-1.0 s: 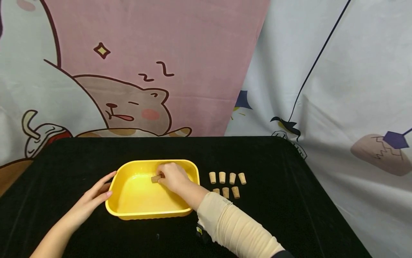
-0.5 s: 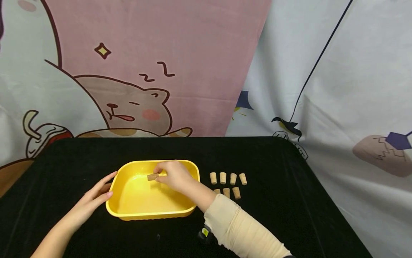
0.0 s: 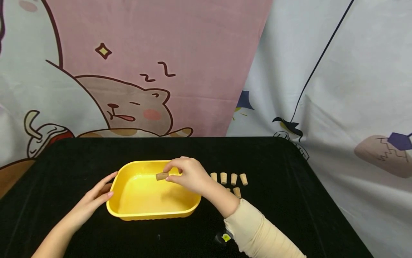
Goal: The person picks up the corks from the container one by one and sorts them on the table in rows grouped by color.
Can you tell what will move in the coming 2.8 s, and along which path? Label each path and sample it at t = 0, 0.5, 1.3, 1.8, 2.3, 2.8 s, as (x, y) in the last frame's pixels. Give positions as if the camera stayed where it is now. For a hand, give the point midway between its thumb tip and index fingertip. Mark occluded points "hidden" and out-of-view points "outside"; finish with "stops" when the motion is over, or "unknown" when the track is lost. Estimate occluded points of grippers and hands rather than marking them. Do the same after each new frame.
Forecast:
tan cork: (162, 176) (185, 180) (231, 186) (246, 190) stops
right hand: (169, 176) (192, 181) (237, 187) (252, 190) (253, 192) (252, 193)

